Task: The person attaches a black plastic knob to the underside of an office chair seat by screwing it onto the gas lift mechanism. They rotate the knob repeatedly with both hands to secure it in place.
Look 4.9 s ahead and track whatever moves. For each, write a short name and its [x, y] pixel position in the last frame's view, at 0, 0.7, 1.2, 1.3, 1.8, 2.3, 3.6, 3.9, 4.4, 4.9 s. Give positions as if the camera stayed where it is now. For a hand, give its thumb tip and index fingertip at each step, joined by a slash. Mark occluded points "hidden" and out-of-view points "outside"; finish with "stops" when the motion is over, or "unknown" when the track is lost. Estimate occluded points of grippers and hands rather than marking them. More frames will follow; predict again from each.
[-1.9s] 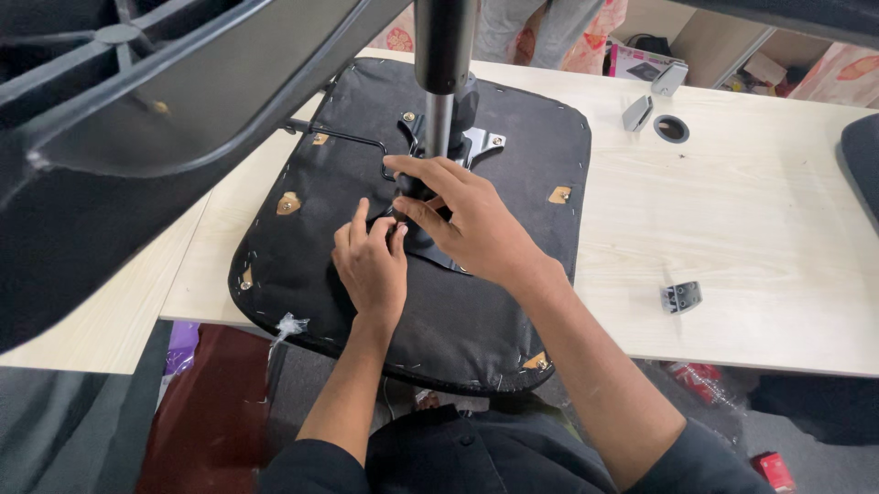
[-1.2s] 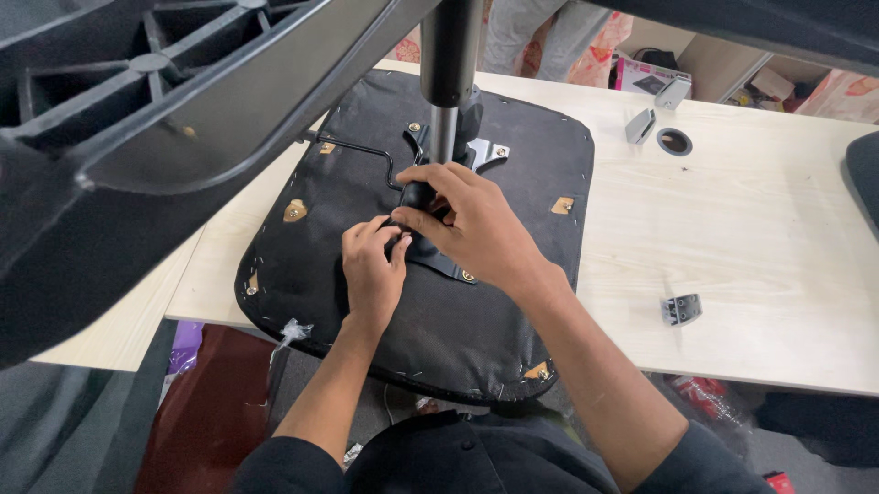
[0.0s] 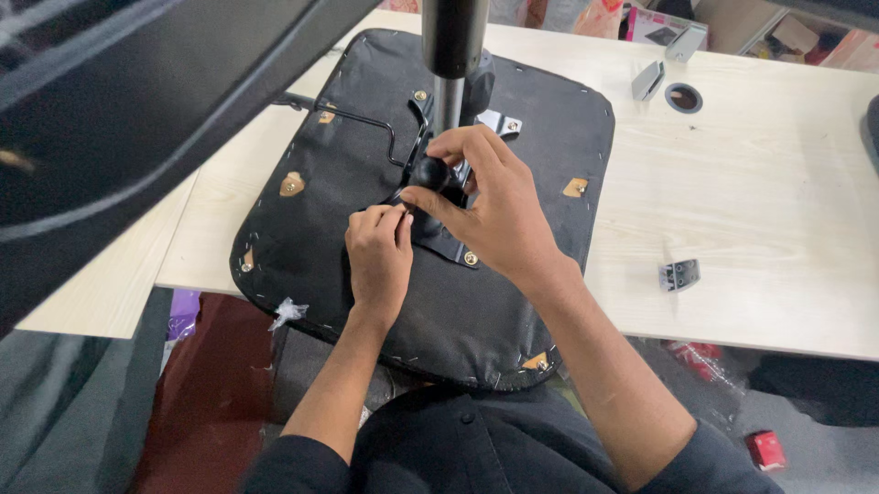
black round-handled screwdriver: [426, 180] [414, 177] [409, 168] [413, 172] [411, 179] [432, 173] [433, 169] [419, 164] [415, 175] [420, 170]
right hand: [404, 196]/[428, 151] [408, 196]/[411, 149] [414, 185]/[401, 141] [411, 192]/[409, 147] [416, 201]/[402, 153] [410, 191]/[410, 148] [417, 186]/[427, 139] [427, 177]/[412, 136] [419, 182]/[400, 140] [421, 182]/[411, 140]

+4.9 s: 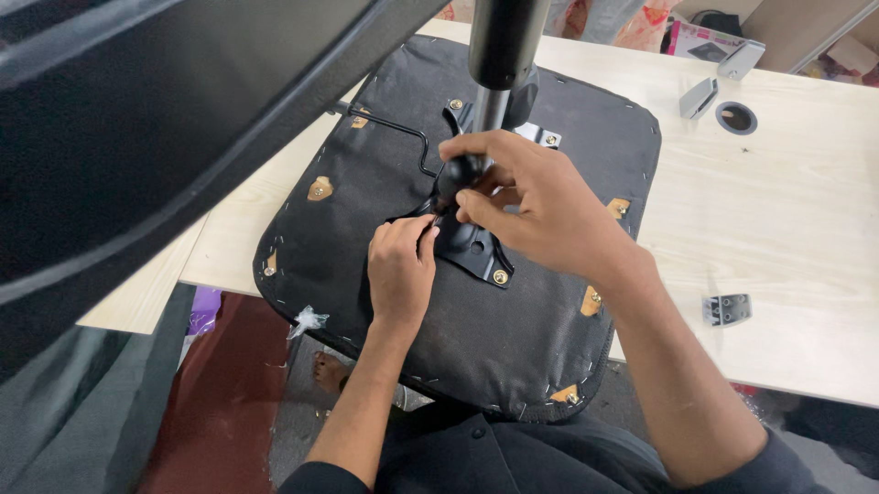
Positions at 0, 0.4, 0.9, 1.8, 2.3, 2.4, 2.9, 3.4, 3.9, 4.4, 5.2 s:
right hand: [459, 196]/[451, 149] [447, 196]/[468, 157] [449, 200]/[459, 152] [461, 209]/[439, 161] [460, 201]/[450, 148] [456, 201]/[442, 153] [454, 200]/[456, 147] [451, 195]/[471, 158] [452, 194]/[471, 157] [445, 200]/[464, 157] [458, 201]/[465, 151]

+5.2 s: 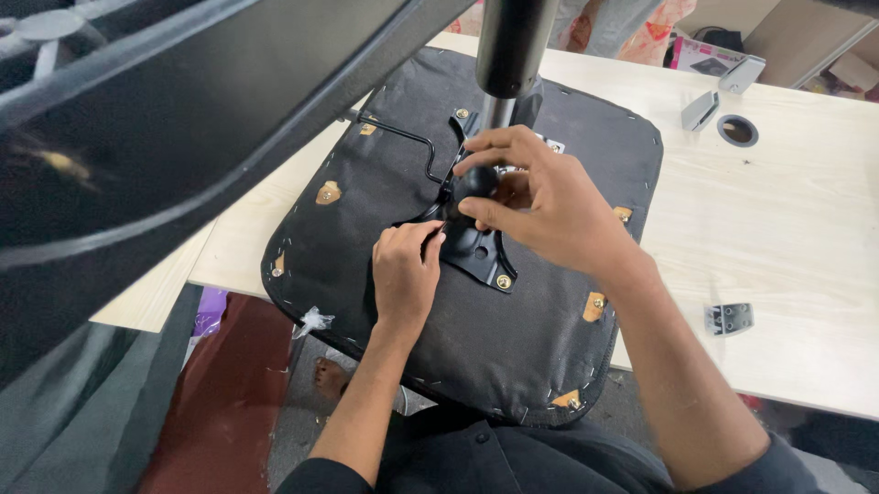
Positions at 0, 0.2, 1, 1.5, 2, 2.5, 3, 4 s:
black round-handled screwdriver: [472, 189] [463, 195] [385, 195] [366, 171] [475, 186] [458, 179] [460, 171] [455, 179]
black star-shaped wheeled chair base: [179, 110] [179, 110] outside outside [255, 3] [132, 41] stops
left hand: [440, 234]/[437, 224] [444, 233]/[435, 225] [417, 233]/[417, 239] [417, 233]/[417, 238] [446, 273]/[425, 236] [441, 237]/[435, 224] stops
right hand: [465, 207]/[471, 158] [452, 217]/[456, 169] [370, 259]/[389, 74] [346, 219]/[337, 49] [464, 201]/[475, 129] [436, 205]/[442, 148] [448, 186]/[460, 146] [437, 194]/[457, 154]

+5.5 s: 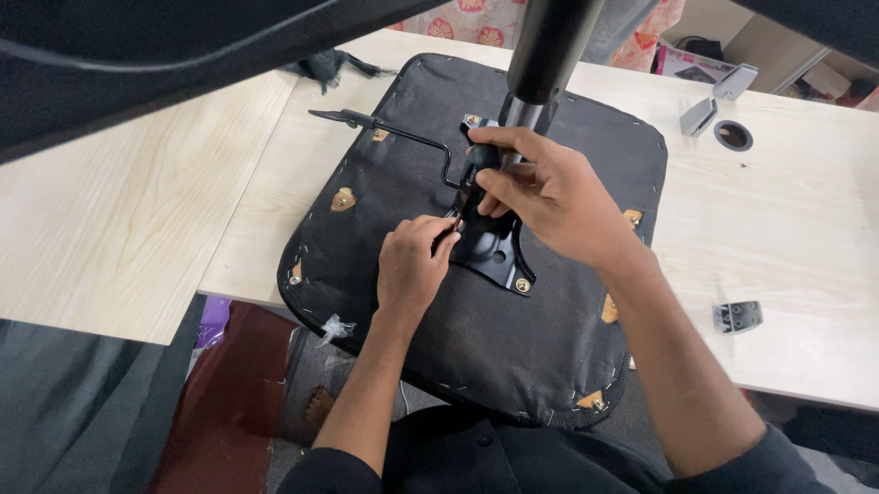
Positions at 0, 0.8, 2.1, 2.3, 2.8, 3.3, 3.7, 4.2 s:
right hand: [480, 182]/[475, 146] [481, 170]/[486, 147] [480, 179]/[481, 146] [473, 184]/[494, 155] [479, 183]/[486, 149] [479, 177]/[489, 151] [485, 170]/[478, 137] [487, 168]/[476, 141]

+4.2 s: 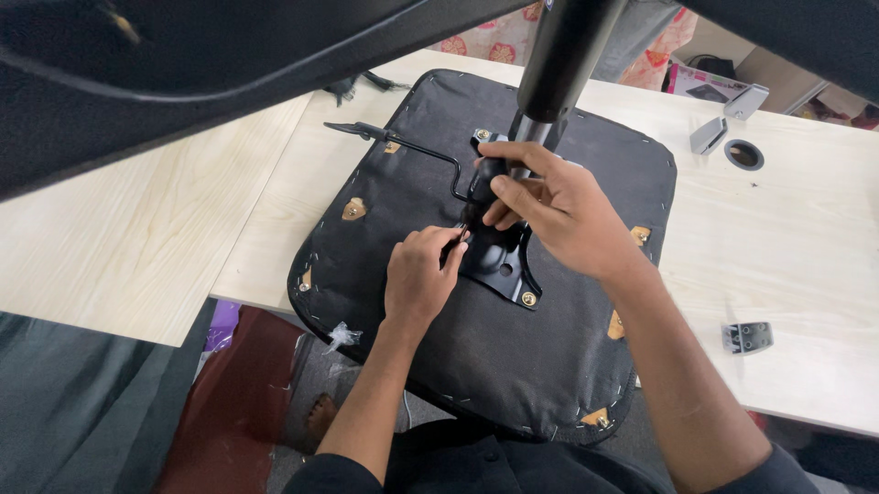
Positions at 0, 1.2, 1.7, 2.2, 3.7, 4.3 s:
right hand: [496, 183]/[486, 157] [485, 192]/[495, 167] [488, 188]/[501, 165] [490, 189]/[498, 165] [495, 188]/[504, 161] [500, 186]/[486, 161]

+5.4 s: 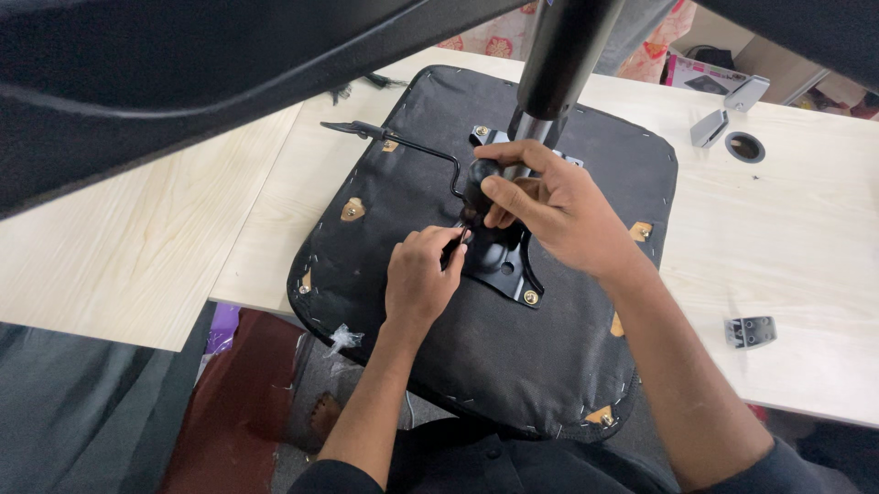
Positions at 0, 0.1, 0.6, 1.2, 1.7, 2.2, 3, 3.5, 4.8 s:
black round-handled screwdriver: [478, 184] [485, 183] [489, 182] [489, 184] [491, 183] [498, 182] [488, 184] [487, 184] [491, 178]
right hand: [490, 185]/[482, 160] [491, 179]/[499, 160] [493, 181]/[500, 165] [496, 184]/[501, 154] [497, 182]/[501, 156] [497, 184]/[507, 158] [498, 186]/[492, 158] [492, 194]/[491, 160] [499, 204]/[484, 157]

